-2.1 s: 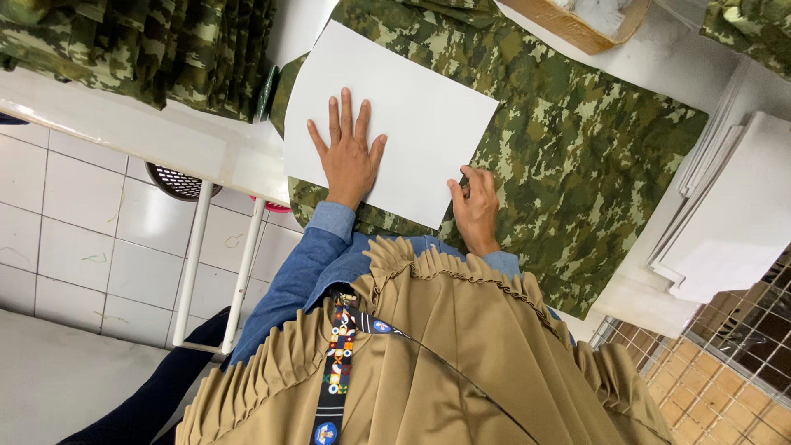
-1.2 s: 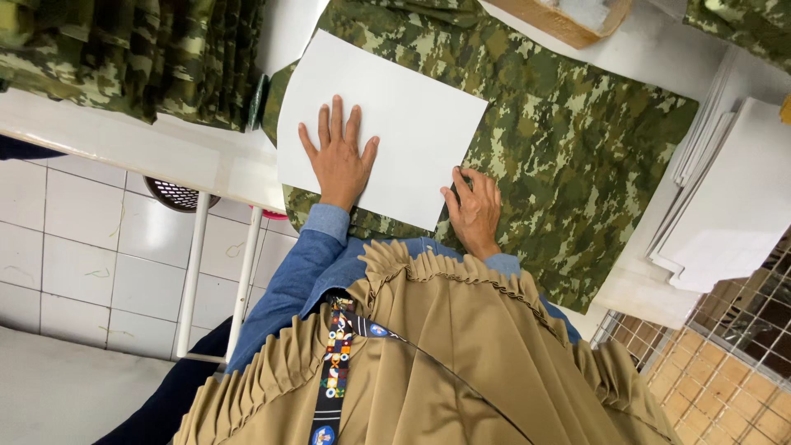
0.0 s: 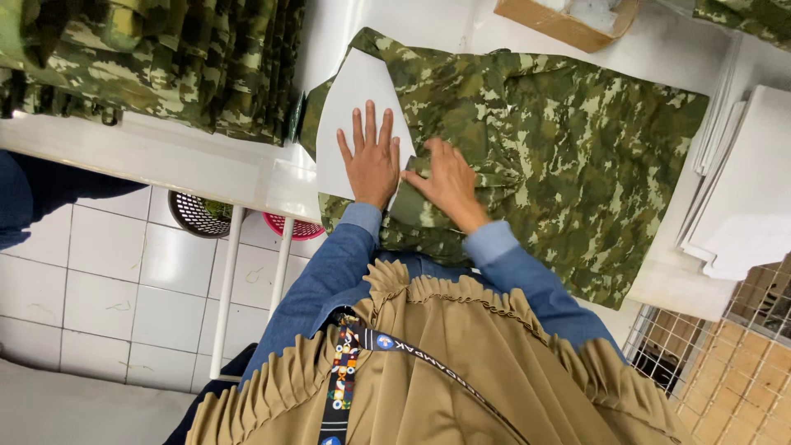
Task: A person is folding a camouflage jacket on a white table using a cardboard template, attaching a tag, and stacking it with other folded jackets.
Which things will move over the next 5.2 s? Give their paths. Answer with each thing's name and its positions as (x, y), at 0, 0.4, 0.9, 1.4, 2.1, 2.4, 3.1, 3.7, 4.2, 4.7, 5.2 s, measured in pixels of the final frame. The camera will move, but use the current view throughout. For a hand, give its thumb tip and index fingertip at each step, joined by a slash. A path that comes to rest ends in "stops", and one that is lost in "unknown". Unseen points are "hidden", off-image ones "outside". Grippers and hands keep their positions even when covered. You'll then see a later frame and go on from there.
camouflage jacket: (501, 167) (497, 169) (498, 165) (496, 180) (505, 199) (511, 184) (508, 198) (527, 191) (503, 194) (508, 200) (500, 192)
left hand: (397, 145)/(389, 116) (400, 146)/(389, 121) (395, 144)/(389, 121) (380, 143)/(377, 155) (507, 175)/(474, 120) (485, 162)/(468, 126) (471, 169)/(488, 138) (473, 160)/(476, 161) (475, 160)/(469, 164) (478, 149)/(466, 160) (477, 144)/(464, 158)
right hand: (408, 178)/(429, 155) (392, 250)/(398, 238) (414, 166)/(420, 164) (403, 190)/(400, 190) (416, 244)/(408, 218) (644, 118)/(634, 86) (613, 213)/(621, 179) (484, 193)/(482, 186) (648, 216)/(641, 231) (507, 152)/(527, 110) (593, 154)/(623, 136)

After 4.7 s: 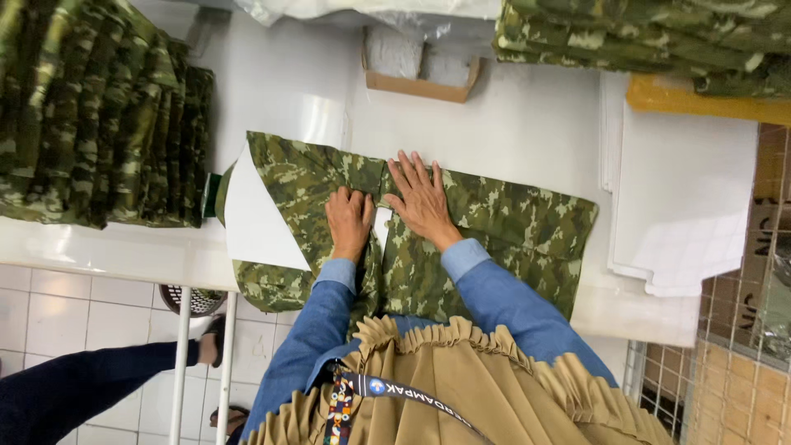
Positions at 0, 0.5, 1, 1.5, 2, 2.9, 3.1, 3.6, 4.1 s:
left hand: (369, 199)/(359, 211) (367, 195)/(357, 209) (333, 258)/(324, 224) (340, 271)/(325, 222) (339, 269)/(323, 221) (326, 268)/(334, 249) (328, 276)/(332, 239) (324, 237)/(321, 236) (323, 233)/(317, 243)
right hand: (385, 198)/(393, 159) (480, 186)/(506, 164) (369, 216)/(376, 178) (379, 324)/(385, 319) (403, 302)/(399, 278) (479, 239)/(504, 225) (430, 215)/(468, 196) (513, 223)/(535, 226) (427, 282)/(428, 288)

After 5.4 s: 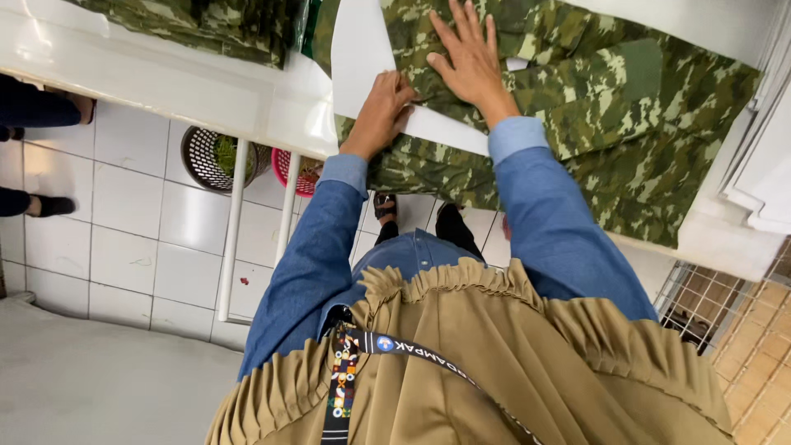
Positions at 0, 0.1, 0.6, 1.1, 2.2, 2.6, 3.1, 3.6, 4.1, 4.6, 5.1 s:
camouflage jacket: (525, 105) (525, 108) (522, 117) (525, 101) (529, 106) (525, 103) (532, 105) (518, 112) (535, 87) (482, 87) (483, 77)
white cardboard template: (361, 56) (361, 56) (361, 56) (361, 56) (361, 56) (361, 56) (361, 56) (361, 56) (361, 56) (361, 56) (340, 12)
left hand: (417, 113)/(421, 103) (413, 118)/(421, 100) (408, 117)/(417, 103) (397, 107)/(395, 101) (471, 125)/(478, 110) (471, 116)/(469, 112) (456, 111)/(456, 102) (462, 108)/(461, 100) (473, 107)/(475, 96) (450, 101)/(420, 41) (369, 75)/(363, 75)
right hand: (428, 62)/(431, 20) (442, 103)/(447, 86) (429, 241)/(420, 231) unknown

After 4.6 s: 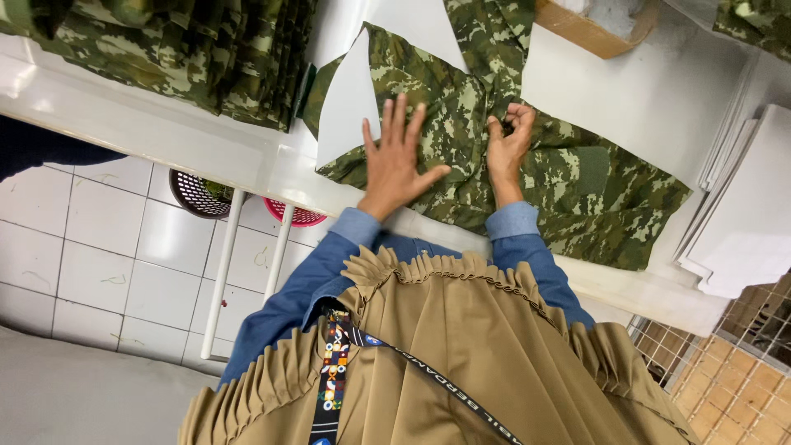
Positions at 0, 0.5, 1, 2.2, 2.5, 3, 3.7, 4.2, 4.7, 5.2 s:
camouflage jacket: (476, 161) (478, 153) (472, 160) (470, 141) (483, 143) (503, 159) (476, 157) (466, 160) (451, 155) (453, 155)
white cardboard template: (346, 105) (351, 87) (351, 86) (350, 83) (344, 94) (342, 102) stops
small clear plastic clip: hidden hidden hidden hidden hidden hidden hidden (441, 120) (360, 120) (365, 122)
left hand: (447, 170)/(423, 118) (374, 141)/(368, 141) (376, 152)/(366, 142) (381, 110)/(371, 115) (382, 120)/(369, 132) (376, 131)/(369, 132) (372, 132)/(365, 132) (375, 133)/(370, 128) stops
right hand: (493, 115)/(515, 101) (425, 107)/(432, 102) (441, 118)/(451, 121) (382, 121)/(384, 118) (383, 121)/(384, 116) (468, 99)/(466, 97) (664, 67)/(665, 54) (452, 121)/(456, 109) (368, 133)/(378, 128) (371, 120)/(375, 121)

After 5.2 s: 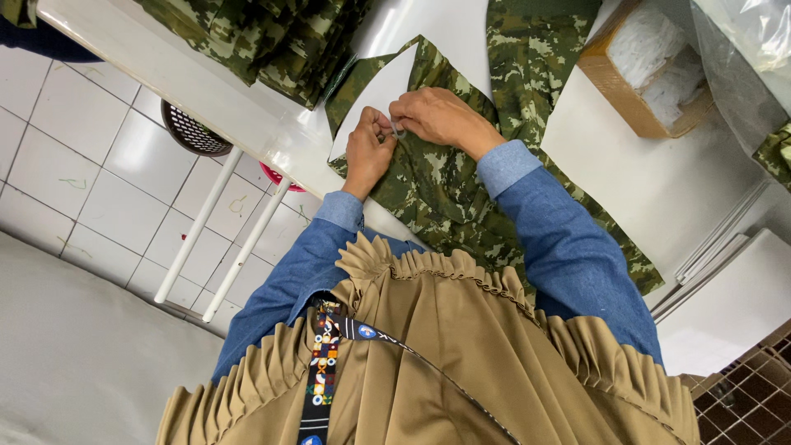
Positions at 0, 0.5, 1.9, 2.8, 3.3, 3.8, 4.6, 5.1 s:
camouflage jacket: (470, 185) (466, 192) (537, 232) (519, 210) (527, 218) (528, 215) (531, 212) (535, 218)
small clear plastic clip: (395, 126) (393, 128) (420, 136) stops
left hand: (395, 142)/(390, 130) (394, 139)/(387, 130) (492, 233)/(505, 203) (477, 222)/(466, 205) (521, 302)/(536, 266) (508, 301)/(517, 283) (523, 266)/(533, 227) (525, 268)/(534, 230)
right hand: (401, 126)/(406, 128) (405, 128)/(405, 137) (635, 216)/(642, 212) (601, 280)/(599, 283) (572, 269)/(583, 256) (588, 221)/(583, 225) (585, 241)/(587, 230) (589, 247)/(580, 248)

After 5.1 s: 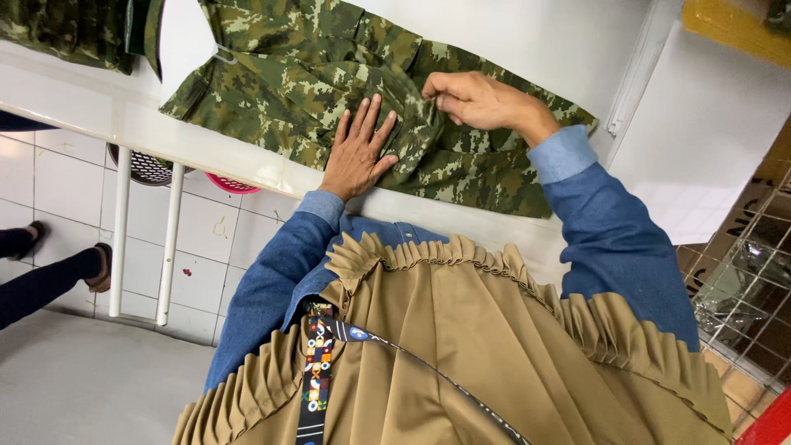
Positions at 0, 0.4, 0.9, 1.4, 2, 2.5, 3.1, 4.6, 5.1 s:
camouflage jacket: (377, 99) (380, 96) (371, 101) (221, 51) (259, 49) (295, 39) (322, 67) (317, 68) (331, 75)
left hand: (401, 163)/(396, 118) (399, 160)/(398, 120) (376, 145)/(392, 116) (221, 54)/(245, 83) (339, 186)/(331, 179) (254, 146)/(267, 135) (262, 143)/(272, 159) (281, 123)/(247, 91) (306, 61)/(296, 48)
right hand: (445, 108)/(437, 114) (446, 135)/(445, 106) (531, 162)/(570, 168) (127, 21)/(173, 40) outside (403, 72)/(410, 106) (407, 133)/(412, 157) (291, 56)/(287, 6) (306, 64)/(296, 7)

